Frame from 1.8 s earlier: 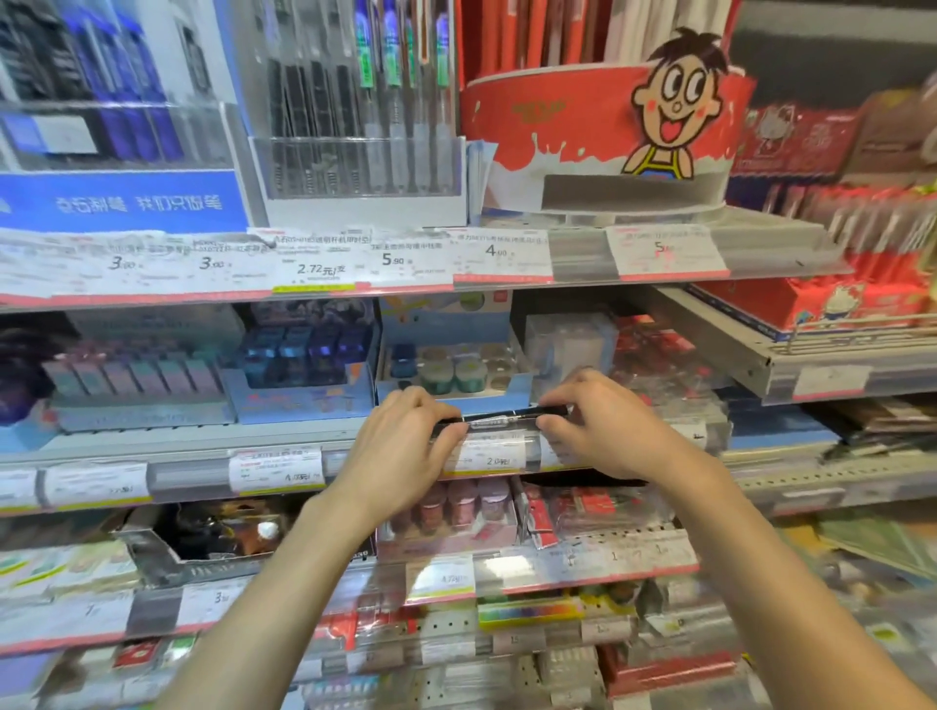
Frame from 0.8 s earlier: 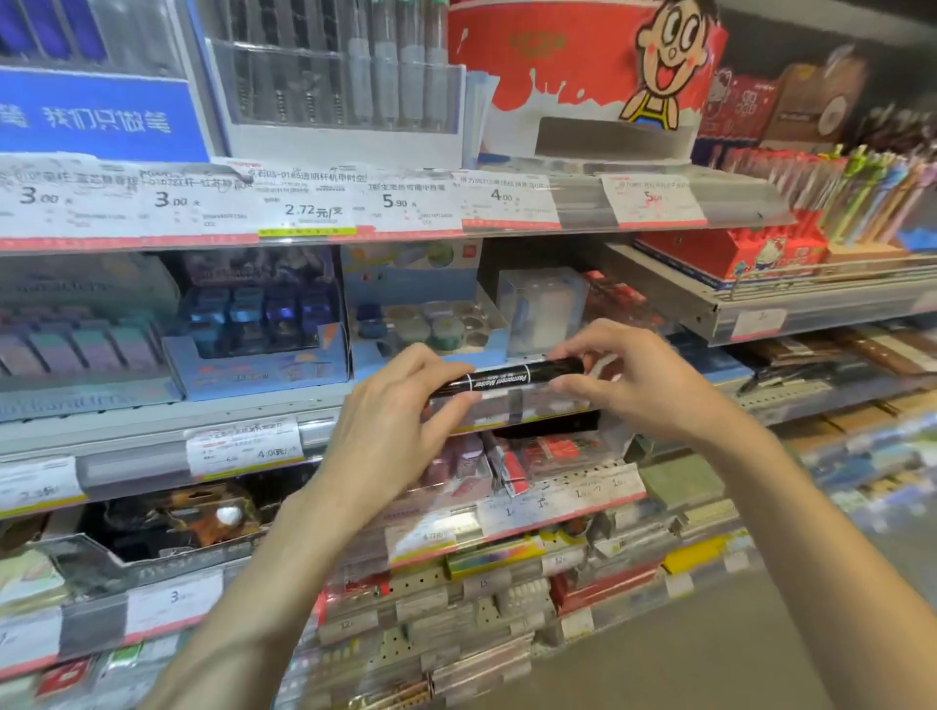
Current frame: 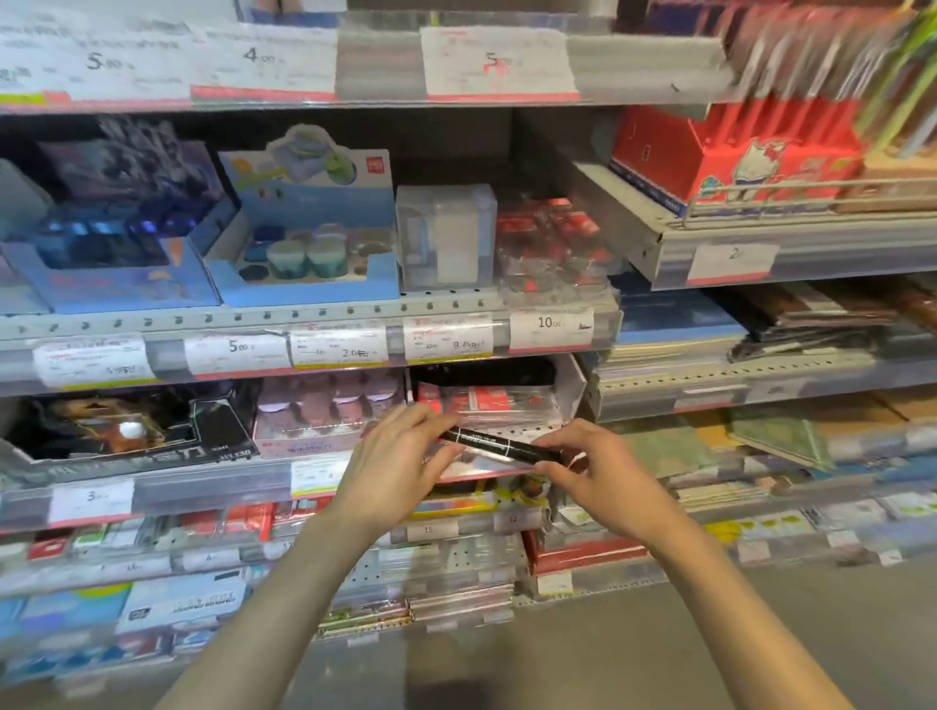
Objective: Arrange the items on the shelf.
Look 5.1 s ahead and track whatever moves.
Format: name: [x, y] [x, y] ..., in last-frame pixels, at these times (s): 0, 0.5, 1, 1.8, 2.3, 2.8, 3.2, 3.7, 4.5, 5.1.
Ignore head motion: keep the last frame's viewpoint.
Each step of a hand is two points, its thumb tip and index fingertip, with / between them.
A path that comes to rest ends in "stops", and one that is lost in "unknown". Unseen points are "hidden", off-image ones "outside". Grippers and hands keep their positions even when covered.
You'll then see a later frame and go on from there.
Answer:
black permanent marker: [498, 445] [516, 389] hidden hidden hidden hidden hidden hidden hidden hidden
clear plastic case with red label: [495, 400] [495, 400] [495, 400] [489, 401] [501, 403] [503, 400] [510, 408] [516, 377] [622, 193] [567, 204]
left hand: [461, 444]/[457, 414] [465, 440]/[472, 404] [450, 439]/[468, 407] [457, 438]/[467, 409] [466, 415]/[470, 379] [464, 414]/[470, 386] [470, 427]/[471, 394] [476, 401]/[482, 350] [454, 241]/[462, 197] [424, 254]/[460, 205]
right hand: [535, 463]/[531, 443] [521, 398]/[527, 390] [487, 373]/[496, 373] [508, 395]/[521, 375] [536, 422]/[530, 384] [537, 412]/[532, 391] [546, 420]/[538, 390] [576, 400]/[566, 360] [647, 244]/[673, 212] [576, 251]/[600, 228]

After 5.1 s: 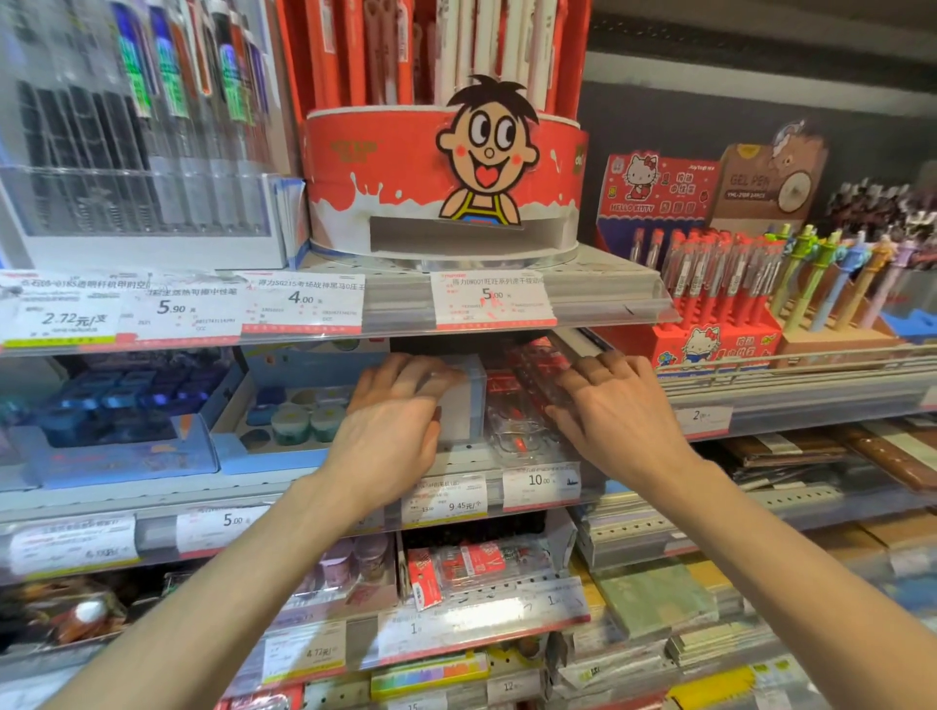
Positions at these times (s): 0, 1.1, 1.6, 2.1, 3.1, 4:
clear plastic case with red label: [483, 562] [483, 562] [483, 562] [489, 564] [509, 568] [552, 387]
left hand: [421, 422]/[453, 377] [415, 609]/[421, 580] [442, 601]/[440, 560] [451, 584]/[446, 548] [482, 597]/[475, 558] [439, 403]/[438, 368]
right hand: [558, 414]/[577, 392] [557, 568]/[565, 541] [524, 582]/[530, 552] [525, 583]/[530, 547] [563, 586]/[555, 539] [613, 434]/[626, 403]

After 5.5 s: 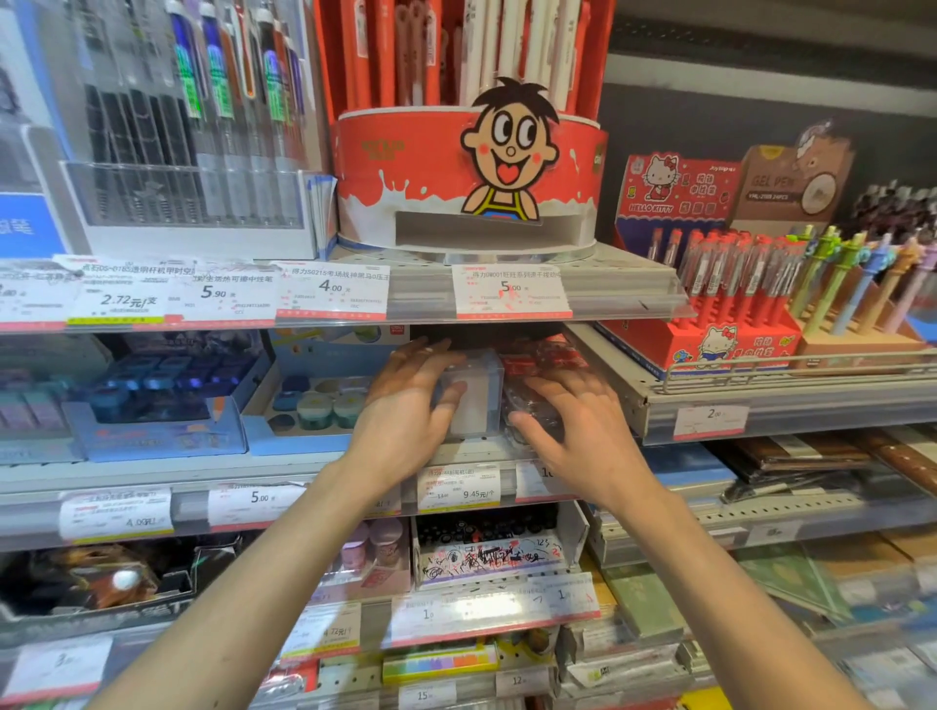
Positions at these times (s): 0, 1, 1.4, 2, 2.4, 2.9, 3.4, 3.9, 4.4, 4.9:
small light blue eraser: [287, 401] [287, 401] [287, 401] [287, 401] [287, 401] [287, 401] [284, 398] [223, 368] [94, 392] [116, 379]
left hand: [458, 383]/[461, 356] [308, 651]/[296, 607] [120, 665]/[138, 637] [62, 546]/[88, 526] [161, 478]/[175, 462] [167, 474]/[179, 471] [168, 473]/[178, 470] [115, 455]/[125, 439] [69, 408]/[76, 392] [73, 403]/[96, 372]
right hand: [517, 413]/[529, 385] [424, 644]/[436, 586] [289, 648]/[314, 610] [219, 518]/[252, 489] [274, 450]/[294, 423] [272, 383]/[273, 384] [270, 394]/[269, 388] [227, 363]/[211, 357] [79, 370]/[76, 373] [116, 368]/[120, 367]

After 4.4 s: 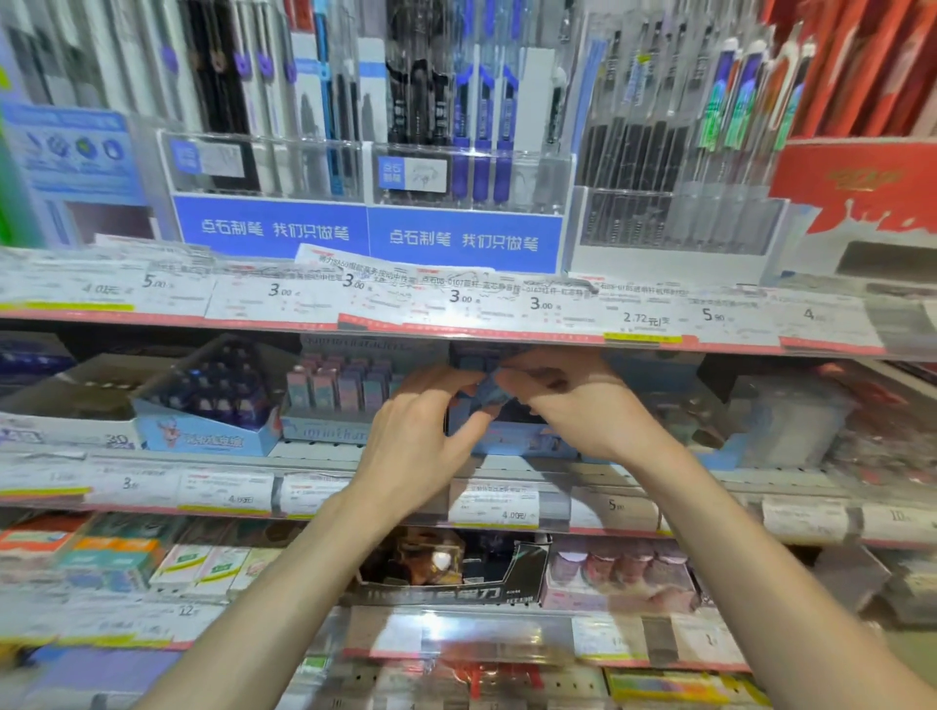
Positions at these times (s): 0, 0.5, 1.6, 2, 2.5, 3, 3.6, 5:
small dark blue eraser: hidden hidden hidden hidden hidden [595, 379] [572, 382] [529, 397]
left hand: [488, 405]/[472, 389] [490, 401]/[492, 373] [463, 419]/[464, 391] [464, 419]/[467, 388] [488, 418]/[495, 396] [487, 420]/[494, 398] [499, 414]/[499, 394] [484, 422]/[494, 394]
right hand: [503, 371]/[493, 373] [522, 371]/[513, 370] [505, 399]/[505, 398] [517, 398]/[506, 383] [621, 385]/[605, 381] [592, 391]/[580, 393] [587, 375]/[584, 367] [542, 407]/[534, 395]

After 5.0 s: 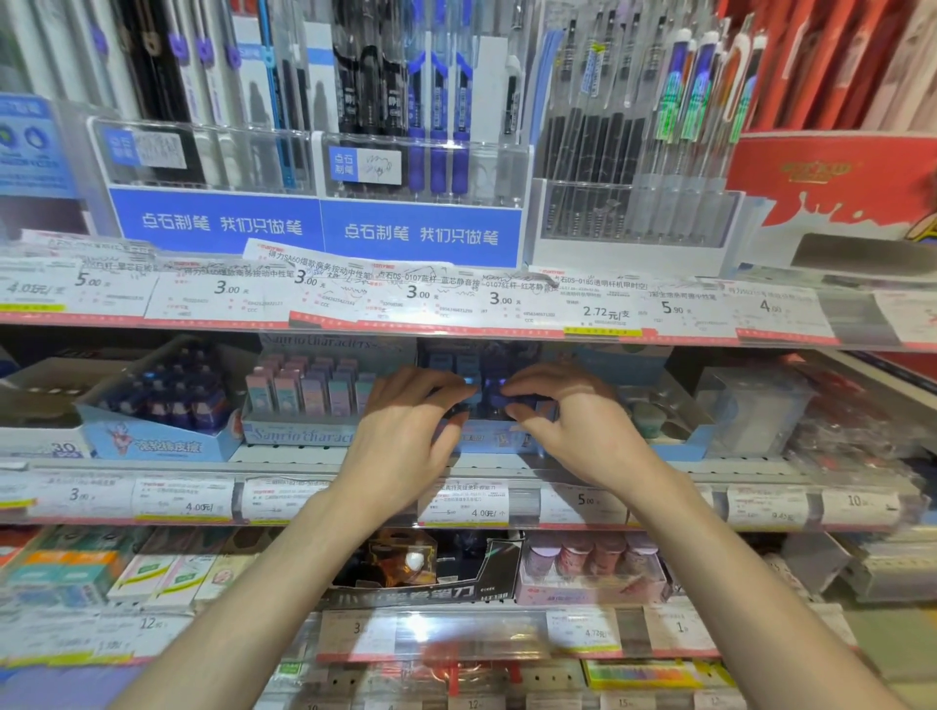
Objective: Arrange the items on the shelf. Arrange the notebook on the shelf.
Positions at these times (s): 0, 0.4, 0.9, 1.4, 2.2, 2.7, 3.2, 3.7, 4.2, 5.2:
purple floral notebook: [66, 685] [66, 685] [66, 685] [66, 685] [66, 685] [66, 685] [66, 685] [36, 690] [69, 695] outside
left hand: [452, 420]/[463, 391] [454, 412]/[466, 393] [451, 416]/[463, 389] [448, 489]/[438, 444] outside/[319, 680] outside outside outside outside/[7, 700] outside
right hand: [510, 404]/[502, 391] [519, 402]/[505, 397] [512, 404]/[504, 379] [547, 495]/[563, 442] outside/[490, 675] outside outside [105, 696]/[132, 695] [140, 695]/[147, 701] outside

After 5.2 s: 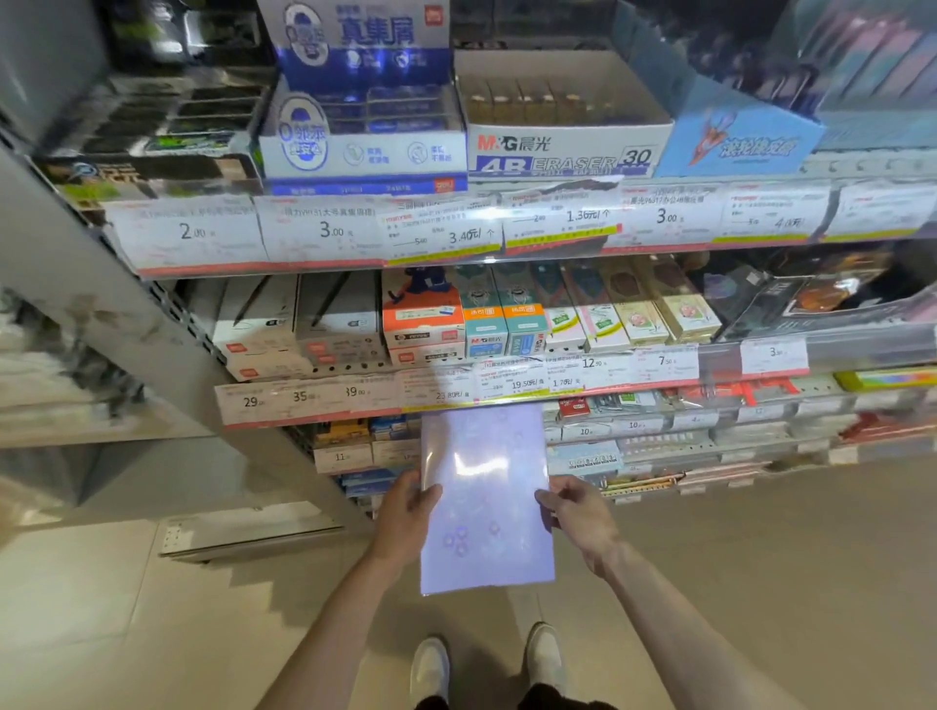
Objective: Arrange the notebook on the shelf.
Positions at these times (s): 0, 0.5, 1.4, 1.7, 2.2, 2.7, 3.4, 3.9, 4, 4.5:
purple floral notebook: [486, 498] [595, 546] outside outside outside outside outside outside outside outside
left hand: [438, 490]/[439, 482] [550, 530]/[547, 525] outside outside outside outside outside outside outside outside
right hand: [541, 501]/[548, 508] [654, 600]/[654, 601] outside outside outside outside outside outside outside outside

